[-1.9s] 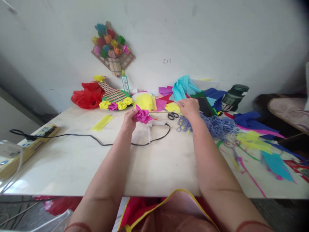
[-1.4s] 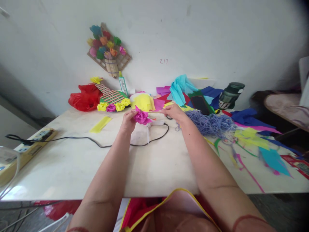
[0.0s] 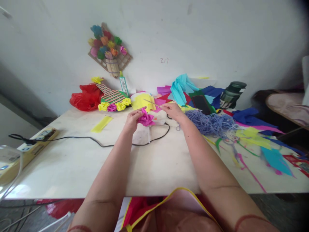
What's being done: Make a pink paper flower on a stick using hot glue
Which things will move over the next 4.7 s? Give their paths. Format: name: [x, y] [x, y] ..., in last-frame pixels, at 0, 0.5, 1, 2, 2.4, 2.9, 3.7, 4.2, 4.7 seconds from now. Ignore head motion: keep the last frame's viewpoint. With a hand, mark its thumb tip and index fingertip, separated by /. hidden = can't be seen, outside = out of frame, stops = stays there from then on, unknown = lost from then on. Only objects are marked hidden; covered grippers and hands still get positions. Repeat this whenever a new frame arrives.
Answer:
pink paper flower: [146, 119] [147, 121] [149, 123] [148, 126] stops
thin wooden stick: [153, 104] [150, 107] [150, 110] [150, 114] stops
left hand: [144, 114]/[142, 116] [147, 116]/[144, 118] [149, 118]/[147, 120] unknown
right hand: [160, 107]/[163, 113] [156, 110]/[158, 115] [152, 113]/[151, 114] [152, 116]/[148, 114] [152, 117]/[146, 115] [151, 116]/[147, 115] [152, 116]/[154, 120] [153, 117]/[151, 118] [152, 116]/[150, 118]

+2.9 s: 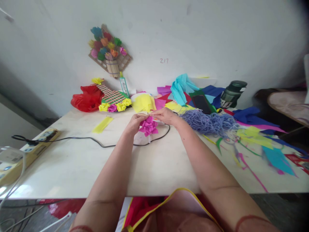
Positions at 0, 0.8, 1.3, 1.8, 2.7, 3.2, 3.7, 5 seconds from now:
right hand: [152, 117]/[147, 115] [152, 116]/[154, 120] [153, 117]/[151, 118] [152, 117]/[150, 119] [152, 117]/[151, 119] [152, 117]/[150, 119] [151, 116]/[157, 121] [151, 116]/[152, 121]

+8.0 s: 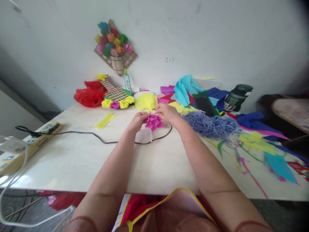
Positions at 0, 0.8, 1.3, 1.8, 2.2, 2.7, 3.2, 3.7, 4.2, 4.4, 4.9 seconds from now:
left hand: [153, 114]/[148, 119] [152, 113]/[149, 117] [153, 113]/[148, 118] [154, 114]/[149, 119] [151, 110]/[152, 115] [155, 118]/[152, 107] [157, 118]/[154, 110] [155, 117]/[153, 112] stops

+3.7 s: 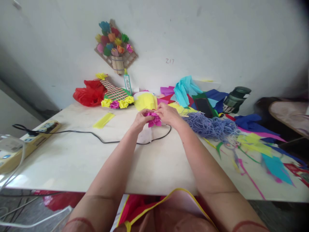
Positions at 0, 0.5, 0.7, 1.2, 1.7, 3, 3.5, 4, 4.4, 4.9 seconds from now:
pink paper flower: [154, 119] [154, 119] [154, 119] [152, 118] [151, 116] [149, 117] [149, 116] stops
thin wooden stick: [157, 112] [156, 112] [156, 113] [156, 111] [156, 111] [162, 114] [171, 117] hidden hidden hidden
white hot glue gun: hidden hidden hidden [158, 123] [158, 123] [158, 123] [158, 123] [156, 122] [159, 118] [176, 100]
left hand: [155, 118]/[153, 113] [155, 118]/[153, 112] [155, 118]/[153, 113] [154, 116]/[151, 112] [152, 115]/[149, 111] [149, 116]/[147, 112] [149, 115]/[147, 111] unknown
right hand: [157, 112]/[155, 114] [158, 113]/[155, 115] [158, 113]/[155, 115] [157, 112]/[155, 113] [156, 111]/[154, 112] [165, 114]/[165, 115] [176, 117]/[175, 118] [160, 125]/[157, 118] [159, 120]/[160, 117] [168, 109]/[172, 109]

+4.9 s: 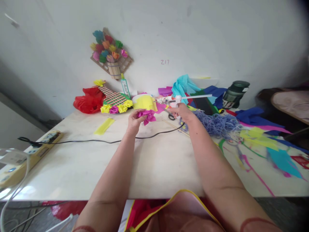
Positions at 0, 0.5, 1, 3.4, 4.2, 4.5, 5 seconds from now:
thin wooden stick: hidden hidden hidden hidden hidden [169, 112] [163, 107]
white hot glue gun: [170, 102] [167, 105] [167, 105] [162, 113] [155, 126] stops
right hand: [166, 110]/[170, 110] [164, 115]/[170, 113] [164, 115]/[169, 113] [163, 118]/[162, 115] [167, 120]/[166, 119] [173, 124]/[171, 122] [166, 108]/[165, 108]

